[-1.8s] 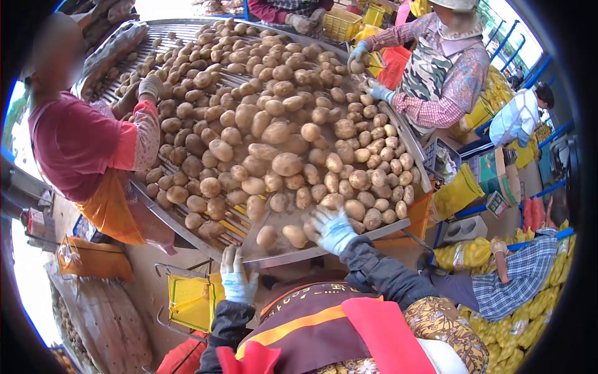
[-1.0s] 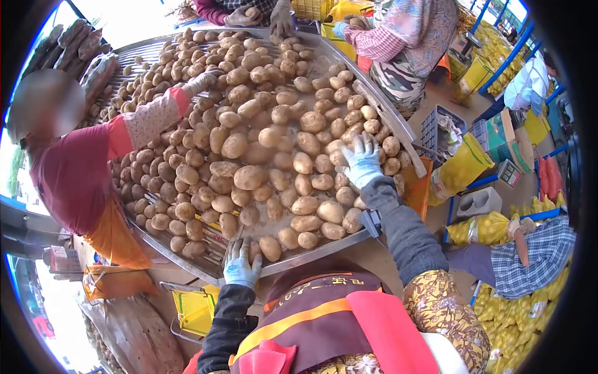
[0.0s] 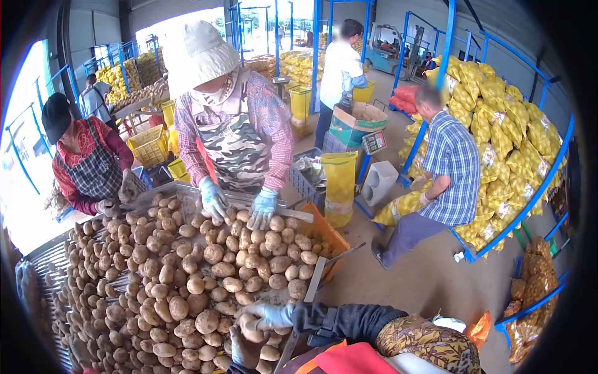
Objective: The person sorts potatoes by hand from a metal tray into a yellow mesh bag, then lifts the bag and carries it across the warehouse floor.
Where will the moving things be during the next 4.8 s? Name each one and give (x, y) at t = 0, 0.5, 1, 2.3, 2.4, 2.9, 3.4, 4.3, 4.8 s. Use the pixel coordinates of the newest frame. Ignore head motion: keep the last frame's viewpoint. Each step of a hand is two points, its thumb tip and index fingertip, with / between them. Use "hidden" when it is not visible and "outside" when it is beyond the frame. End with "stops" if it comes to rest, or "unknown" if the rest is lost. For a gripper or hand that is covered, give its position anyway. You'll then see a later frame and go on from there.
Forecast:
large oval potato: (251, 327) hidden hidden hidden hidden hidden (253, 303) (223, 352) outside
left hand: (230, 326)/(244, 316) (238, 321)/(255, 312) (254, 306)/(272, 299) (246, 301)/(264, 290) (247, 300)/(265, 290) (246, 298)/(265, 287) (254, 306)/(272, 295) (203, 371)/(205, 348) outside
right hand: (246, 327)/(235, 315) (249, 352)/(229, 339) (254, 310)/(247, 301) (250, 316)/(241, 298) (251, 314)/(245, 299) (250, 312)/(246, 302) (248, 304)/(247, 302) (230, 343)/(215, 331) outside

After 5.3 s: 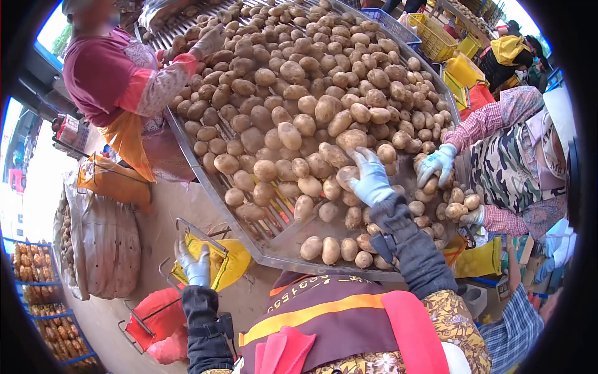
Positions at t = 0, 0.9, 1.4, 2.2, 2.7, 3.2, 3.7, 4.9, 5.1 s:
large round brown potato: (349, 178) (361, 228) (340, 231) (330, 231) (193, 251) hidden hidden hidden hidden
left hand: (204, 247)/(180, 236) (372, 253)/(371, 214) (352, 250)/(350, 218) (317, 219)/(341, 225) (195, 242)/(190, 238) (328, 261)/(336, 233) (351, 256)/(366, 233) (325, 214)/(344, 216) (327, 218)/(338, 224)
right hand: (346, 176)/(351, 152) (380, 219)/(374, 221) (354, 233)/(348, 221) (336, 226)/(335, 219) (388, 197)/(392, 191) (363, 255)/(357, 237) (370, 191)/(375, 172) (325, 235)/(325, 215) (343, 197)/(343, 194)

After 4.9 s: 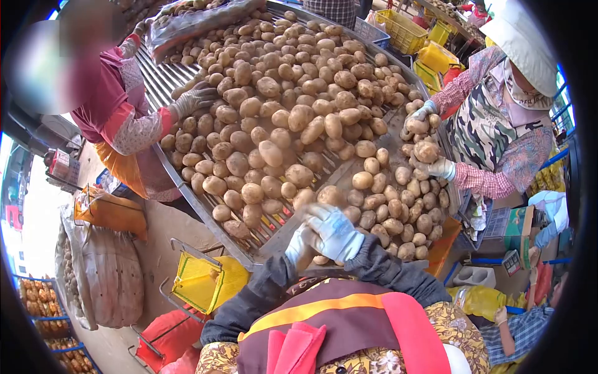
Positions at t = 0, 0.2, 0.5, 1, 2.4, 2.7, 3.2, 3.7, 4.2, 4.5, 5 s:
large oblong potato: hidden (322, 240) (321, 234) (316, 237) (315, 239) (299, 241) (194, 281) hidden hidden hidden hidden
left hand: (304, 216)/(324, 216) (307, 220)/(321, 224) (305, 220)/(317, 215) (306, 223)/(319, 217) (322, 262)/(317, 213) (306, 234)/(304, 220) (180, 276)/(193, 270) (300, 259)/(297, 229) (335, 262)/(342, 228) (343, 261)/(349, 228) (342, 256)/(352, 226)
right hand: (304, 235)/(302, 216) (322, 198)/(322, 196) (325, 208)/(317, 209) (316, 218)/(314, 206) (316, 210)/(300, 221) (295, 236)/(297, 218) (301, 211)/(301, 211) (329, 262)/(320, 243) (414, 240)/(417, 225) (392, 219)/(398, 202) (394, 172)/(396, 158)

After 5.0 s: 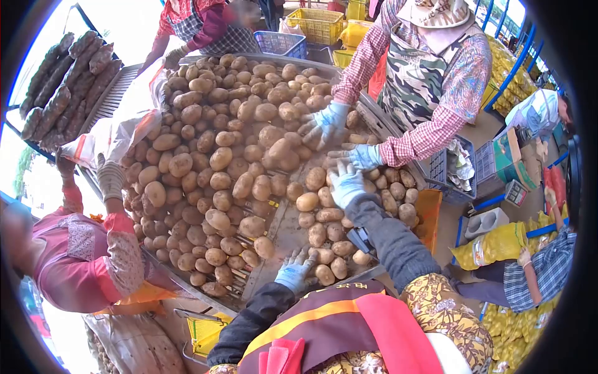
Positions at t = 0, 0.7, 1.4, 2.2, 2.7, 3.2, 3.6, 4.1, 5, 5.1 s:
small round potato: hidden hidden hidden (301, 272) (297, 269) (285, 265) (275, 276) (280, 276) (299, 281) (306, 282)
left hand: (315, 282)/(313, 252) (313, 257)/(308, 242) (300, 246)/(305, 240) (293, 250)/(310, 258) (281, 251)/(302, 251) (272, 255)/(287, 249) (262, 258)/(274, 262) (276, 259)/(283, 257) (292, 258)/(305, 254) (295, 259)/(310, 251)
right hand: (335, 185)/(333, 170) (338, 199)/(339, 177) (370, 191)/(375, 177) (368, 198)/(379, 190) (368, 223)/(376, 209) (353, 236)/(357, 220) (295, 233)/(288, 207) (363, 238)/(365, 217) (376, 209)/(380, 206) (341, 238)/(342, 230)

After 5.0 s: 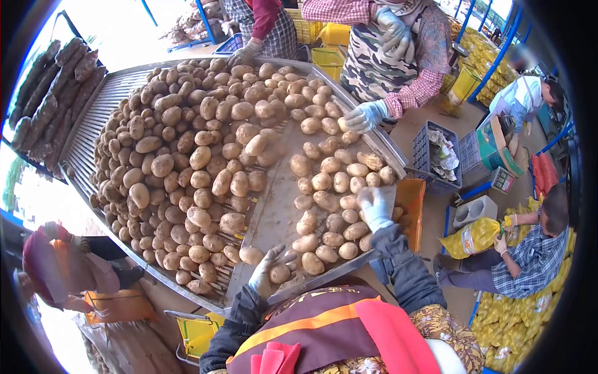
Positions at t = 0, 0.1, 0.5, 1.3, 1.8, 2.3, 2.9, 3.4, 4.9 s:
small round potato: (279, 274) (285, 274) (264, 280) (198, 336) outside hidden hidden hidden hidden
small oval potato: hidden (316, 234) (263, 259) (184, 328) hidden hidden hidden hidden hidden
left hand: (270, 250)/(284, 246) (272, 250)/(288, 243) (242, 254)/(264, 248) (176, 334)/(183, 322) outside (189, 321)/(177, 315) (202, 238)/(180, 219) (202, 211)/(187, 200) (277, 256)/(269, 232)
right hand: (355, 198)/(359, 195) (319, 228)/(319, 220) (307, 248)/(299, 233) (252, 268)/(238, 259) (258, 281)/(242, 275) (259, 286)/(239, 278) (279, 227)/(274, 210) (188, 183)/(183, 163) (278, 231)/(281, 247)

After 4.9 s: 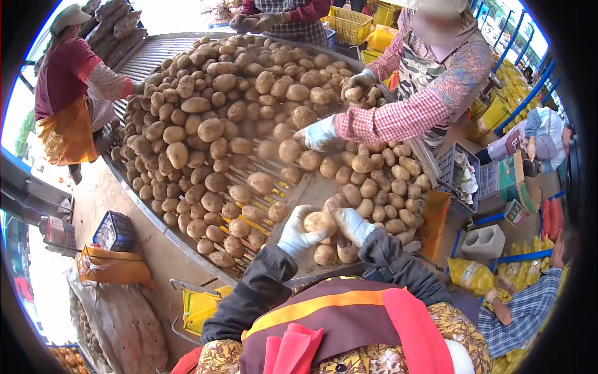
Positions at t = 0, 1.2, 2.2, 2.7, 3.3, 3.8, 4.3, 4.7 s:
oval tan potato: (320, 224) (294, 246) hidden hidden hidden hidden hidden hidden
large mottled potato: hidden (306, 219) (312, 232) (306, 247) (308, 238) (308, 243) (313, 242) (316, 246)
left hand: (327, 232)/(317, 210) (238, 264)/(222, 249) (290, 225)/(309, 222) (288, 224)/(313, 231) (290, 227)/(310, 226) (294, 226)/(304, 225) (318, 254)/(324, 234) (323, 258)/(312, 232)
right hand: (328, 210)/(324, 227) (317, 240)/(317, 228) (301, 230)/(312, 218) (301, 227)/(291, 223) (294, 257)/(303, 211) (305, 226)/(306, 220) (329, 195)/(322, 196) (313, 221)/(314, 217)

